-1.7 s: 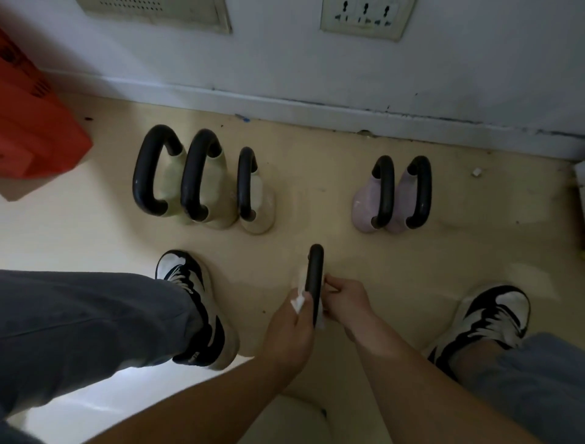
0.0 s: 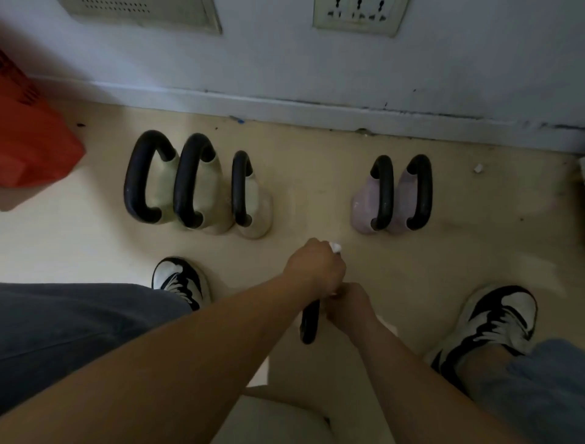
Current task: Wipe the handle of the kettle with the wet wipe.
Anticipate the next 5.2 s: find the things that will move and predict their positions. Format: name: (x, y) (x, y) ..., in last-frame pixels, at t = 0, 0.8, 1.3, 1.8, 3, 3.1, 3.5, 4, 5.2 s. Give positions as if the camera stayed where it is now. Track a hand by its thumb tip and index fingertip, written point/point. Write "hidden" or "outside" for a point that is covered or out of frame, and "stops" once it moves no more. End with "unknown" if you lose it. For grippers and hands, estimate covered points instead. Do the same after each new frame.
white wet wipe: (335, 248) (333, 268) (329, 257) (319, 319) (295, 301) (288, 273) (300, 286) (319, 252) (289, 297)
small cream kettlebell with black handle: (310, 307) (317, 301) (318, 280) (310, 288) (304, 310) (307, 317) (310, 293) (310, 332) outside
left hand: (328, 254)/(327, 258) (325, 280)/(326, 264) (333, 245)/(322, 253) (312, 352)/(314, 342) (302, 291)/(304, 287) (298, 272)/(301, 267) (309, 281)/(304, 269) (329, 253)/(324, 243) (302, 301)/(305, 290)
right hand: (328, 300)/(322, 300) (327, 301)/(324, 302) (313, 292)/(313, 295) (314, 293)/(313, 286) (313, 297)/(321, 282) (314, 299)/(321, 284) (316, 300)/(318, 284) (323, 298)/(321, 293) (336, 304)/(315, 314)

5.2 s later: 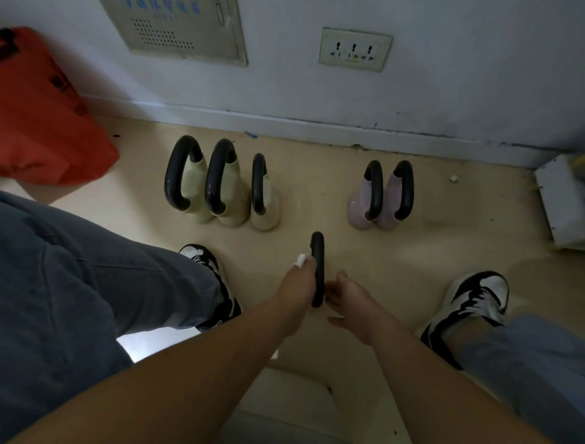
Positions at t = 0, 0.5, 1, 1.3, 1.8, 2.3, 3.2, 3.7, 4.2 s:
white wet wipe: (301, 261) (311, 286) (341, 253) (362, 259) (306, 265) (301, 263) (329, 267) (312, 239) (317, 270)
small cream kettlebell with black handle: (316, 270) (327, 265) (327, 265) (327, 265) (311, 258) (308, 258) (312, 263) (306, 265) (314, 268)
left hand: (312, 261)/(313, 258) (315, 280)/(317, 279) (344, 237)/(345, 240) (310, 249)/(308, 250) (290, 309)/(308, 275) (287, 311)/(308, 269) (297, 310)/(307, 273) (284, 301)/(288, 283) (285, 243)/(292, 255)
right hand: (338, 271)/(320, 285) (344, 267)/(322, 286) (354, 228)/(330, 238) (387, 245)/(387, 244) (327, 244)/(315, 256) (311, 232)/(305, 238) (306, 293)/(335, 269) (298, 285)/(297, 266) (336, 230)/(321, 243)

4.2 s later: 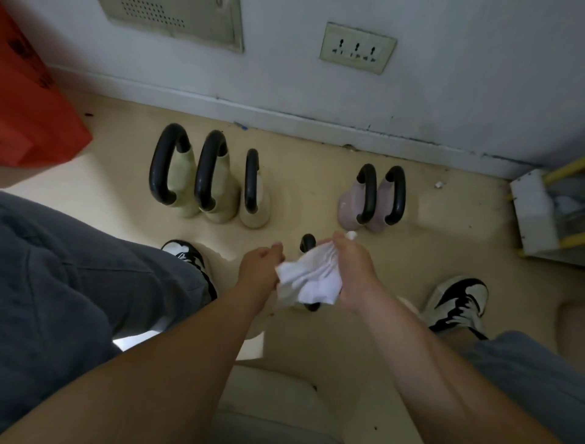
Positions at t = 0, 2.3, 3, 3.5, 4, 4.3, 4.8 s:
white wet wipe: (313, 275) (359, 172) (304, 181) (238, 166) (278, 180) (278, 209) (277, 263)
small cream kettlebell with black handle: (309, 272) (338, 192) (331, 195) stops
small cream kettlebell with black handle: (254, 189) (254, 189) (254, 189) (253, 185) (263, 193) (286, 227) (289, 271)
left hand: (280, 246)/(286, 258) (351, 167)/(364, 172) (300, 173)/(317, 177) (242, 159)/(245, 170) (267, 167)/(276, 176) (288, 205)/(298, 220) (268, 230)/(282, 239)
right hand: (334, 235)/(317, 247) (349, 193)/(340, 185) (338, 159)/(333, 149) (273, 181)/(266, 178) (284, 188)/(274, 187) (300, 207)/(288, 217) (309, 239)/(305, 243)

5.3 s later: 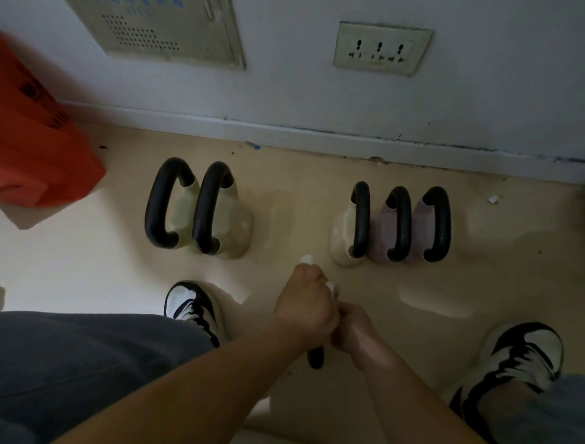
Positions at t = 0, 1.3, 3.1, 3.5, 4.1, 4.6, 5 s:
white wet wipe: (315, 272) (291, 278) (309, 299) (280, 291) (323, 322) (323, 298) (325, 296)
small cream kettlebell with black handle: (316, 334) (319, 333) (328, 330) (311, 321) (311, 310) (311, 320) (309, 317)
left hand: (331, 283)/(326, 291) (323, 317)/(316, 322) (327, 324)/(322, 331) (304, 295)/(283, 273) (310, 301)/(320, 295) (309, 285)/(314, 289) (301, 271)/(308, 281)
right hand: (329, 322)/(320, 320) (317, 312)/(308, 308) (317, 313)/(316, 315) (313, 305)/(316, 296) (318, 307)/(309, 312) (323, 310)/(317, 311) (315, 307)/(314, 318)

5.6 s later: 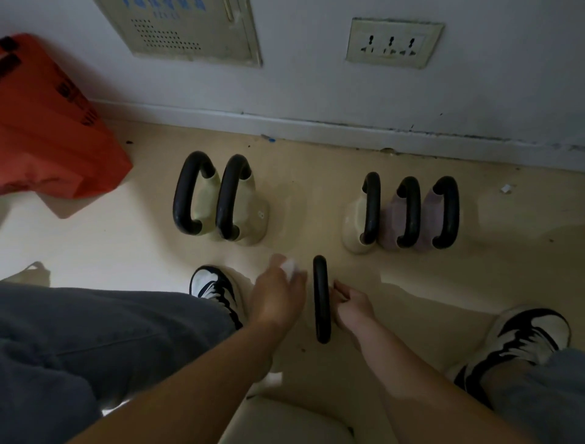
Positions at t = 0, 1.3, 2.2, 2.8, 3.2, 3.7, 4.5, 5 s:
white wet wipe: (289, 269) (324, 365) (392, 287) (327, 281) (307, 305) (312, 290) (315, 257) (306, 268)
small cream kettlebell with black handle: (320, 300) (321, 295) (323, 320) (316, 292) (321, 293) (322, 299) (325, 303) (327, 306)
left hand: (301, 267)/(295, 271) (318, 301)/(321, 320) (326, 280)/(325, 271) (301, 343)/(321, 301) (311, 340)/(316, 321) (286, 339)/(325, 304) (305, 320)/(313, 287) (291, 329)/(320, 292)
right hand: (328, 289)/(334, 283) (321, 290)/(324, 293) (435, 268)/(416, 273) (333, 276)/(320, 276) (321, 316)/(328, 296) (331, 266)/(319, 269) (306, 280)/(317, 258) (311, 249)/(308, 268)

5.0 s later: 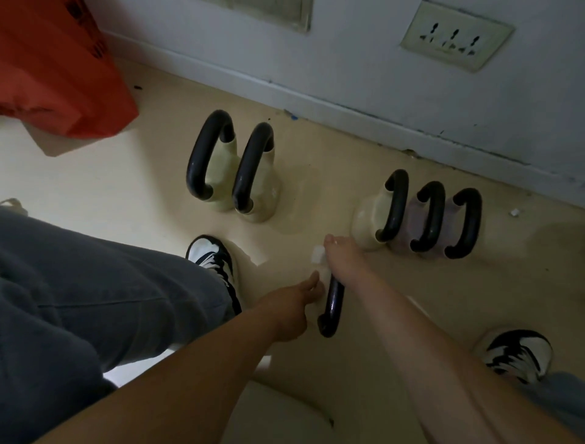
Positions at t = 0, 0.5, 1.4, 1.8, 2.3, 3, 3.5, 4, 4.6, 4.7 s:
white wet wipe: (319, 255) (328, 246) (328, 237) (336, 240) (344, 261) (293, 193) (335, 245) (346, 279) (329, 393) (323, 389)
left hand: (293, 315)/(327, 283) (294, 318)/(319, 293) (286, 318)/(312, 291) (288, 323)/(321, 281) (312, 235)/(321, 252) (312, 203)/(299, 205) (355, 243)/(339, 238) (332, 239)/(342, 250) (316, 405)/(319, 351) (320, 383)/(311, 348)
right hand: (328, 237)/(321, 256) (319, 273)/(317, 271) (312, 265)/(310, 265) (350, 241)/(333, 246) (368, 233)/(347, 242) (358, 259)/(346, 265) (352, 266)/(331, 272) (355, 278)/(335, 286) (362, 276)/(335, 283) (365, 276)/(335, 285)

